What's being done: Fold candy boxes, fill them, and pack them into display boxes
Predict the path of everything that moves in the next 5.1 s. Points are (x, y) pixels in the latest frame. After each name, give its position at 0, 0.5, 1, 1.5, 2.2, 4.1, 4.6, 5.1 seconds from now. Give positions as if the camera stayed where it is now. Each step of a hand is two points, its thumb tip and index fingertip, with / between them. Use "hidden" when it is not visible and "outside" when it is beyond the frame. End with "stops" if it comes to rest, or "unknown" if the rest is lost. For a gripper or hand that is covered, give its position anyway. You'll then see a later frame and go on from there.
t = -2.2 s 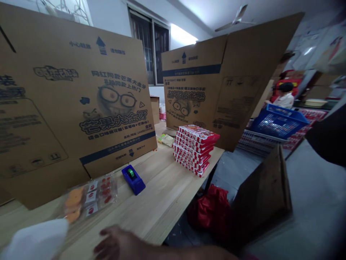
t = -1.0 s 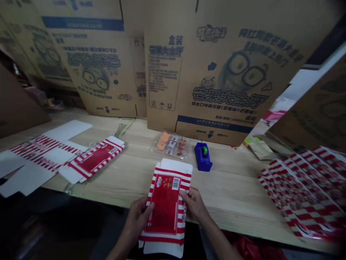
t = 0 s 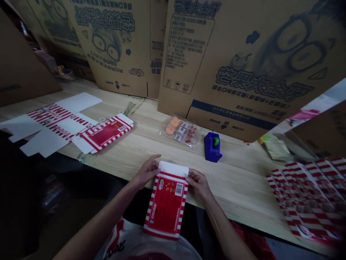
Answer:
red and white striped candy box: (167, 202) (166, 205) (169, 204) (167, 204) (168, 207) (146, 195) (145, 201) (150, 176)
left hand: (163, 170)/(163, 162) (164, 174)/(163, 176) (167, 166)/(161, 177) (164, 173)/(166, 174) (163, 180)/(168, 176) (160, 162)/(159, 160) (168, 172)/(167, 170) (133, 151)/(131, 149)
right hand: (185, 178)/(185, 172) (184, 180)/(182, 181) (180, 173)/(178, 173) (181, 177)/(179, 176) (184, 185)/(181, 184) (218, 159)/(216, 163) (168, 176)/(175, 178) (166, 134)/(167, 137)

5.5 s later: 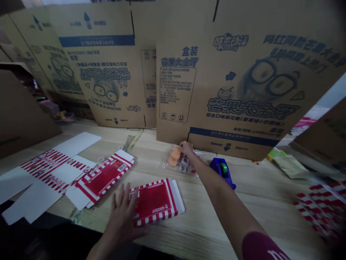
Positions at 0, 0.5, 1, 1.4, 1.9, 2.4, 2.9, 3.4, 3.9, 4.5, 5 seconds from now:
red and white striped candy box: (153, 202) (149, 220) (168, 251) (172, 252) outside hidden hidden hidden hidden hidden hidden
clear packet of orange and red candy: (181, 160) (201, 198) (201, 217) (203, 217) hidden hidden hidden hidden hidden hidden hidden
left hand: (142, 224)/(137, 189) (156, 226)/(153, 188) (164, 244)/(168, 197) (165, 251)/(167, 201) (182, 232)/(167, 194) (181, 248)/(173, 215) (177, 237)/(173, 224) (182, 243)/(182, 242) (184, 246)/(182, 249) (184, 243)/(181, 241) (184, 236)/(179, 233)
right hand: (178, 146)/(180, 147) (200, 171)/(196, 168) (189, 202)/(182, 200) (217, 197)/(213, 191) (199, 225)/(209, 216) (209, 245)/(207, 224) (206, 240)/(203, 226) (202, 243)/(202, 239) (207, 250)/(204, 251) (230, 177)/(229, 181) (233, 196)/(231, 202)

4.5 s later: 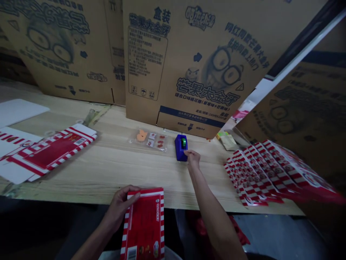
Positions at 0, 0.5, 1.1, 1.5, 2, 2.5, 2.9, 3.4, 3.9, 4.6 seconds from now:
red and white striped candy box: (144, 226) (143, 227) (131, 227) (137, 229) (185, 201) (216, 184) stops
red and white striped candy box: (53, 152) (53, 152) (53, 152) (53, 152) (58, 153) (63, 155) (57, 146) (121, 185) (132, 186) (127, 177)
left hand: (140, 193)/(139, 193) (140, 188)/(138, 188) (151, 191)/(148, 190) (152, 201)/(155, 187) unknown
right hand: (186, 147)/(186, 151) (185, 160)/(184, 165) (151, 194)/(158, 191) (153, 211)/(155, 203) unknown

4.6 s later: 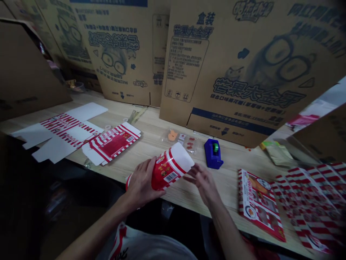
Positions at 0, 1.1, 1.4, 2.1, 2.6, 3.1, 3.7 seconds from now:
red and white striped candy box: (164, 170) (178, 174) (173, 197) (171, 212) (171, 213) (173, 210) (174, 212)
left hand: (163, 190)/(159, 158) (167, 185)/(167, 187) (162, 172)/(165, 164) (166, 177)/(165, 175) (169, 176)/(166, 184) (169, 173)/(163, 182) (171, 180)/(170, 181)
right hand: (187, 176)/(185, 167) (189, 170)/(190, 164) (183, 184)/(182, 179) (188, 182)/(188, 175) (186, 183)/(184, 182) (189, 174)/(188, 185) (188, 184)/(191, 185)

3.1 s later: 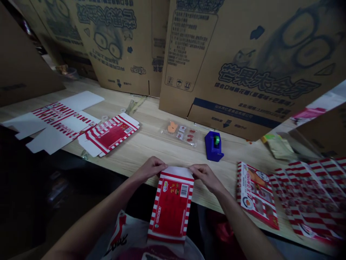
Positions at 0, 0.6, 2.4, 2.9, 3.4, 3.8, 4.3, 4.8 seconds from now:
red and white striped candy box: (172, 204) (172, 206) (147, 196) (147, 200) (156, 186) (155, 174) (137, 163) (149, 166)
clear packet of orange and red candy: (181, 132) (181, 132) (181, 132) (181, 132) (181, 132) (181, 132) (179, 141) (189, 171)
left hand: (169, 166)/(162, 174) (170, 172)/(169, 173) (167, 164)/(166, 164) (172, 171)/(170, 170) (144, 151)/(144, 151) (147, 197)/(157, 159) (139, 180)/(142, 152) (154, 180)/(157, 152)
right hand: (189, 167)/(187, 177) (188, 176)/(191, 178) (217, 160)/(213, 164) (170, 176)/(177, 176) (172, 165)/(166, 161) (170, 130)/(169, 131) (181, 126)/(179, 127) (181, 160)/(174, 157)

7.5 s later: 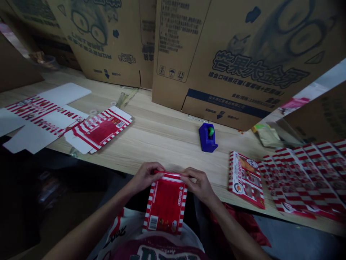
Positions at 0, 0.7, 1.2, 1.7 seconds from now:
left hand: (165, 174)/(164, 176) (169, 174)/(165, 172) (169, 173)/(166, 171) (177, 174)/(172, 174)
right hand: (182, 177)/(182, 180) (217, 139)/(216, 144) (216, 150)/(214, 151) (182, 180)/(186, 179)

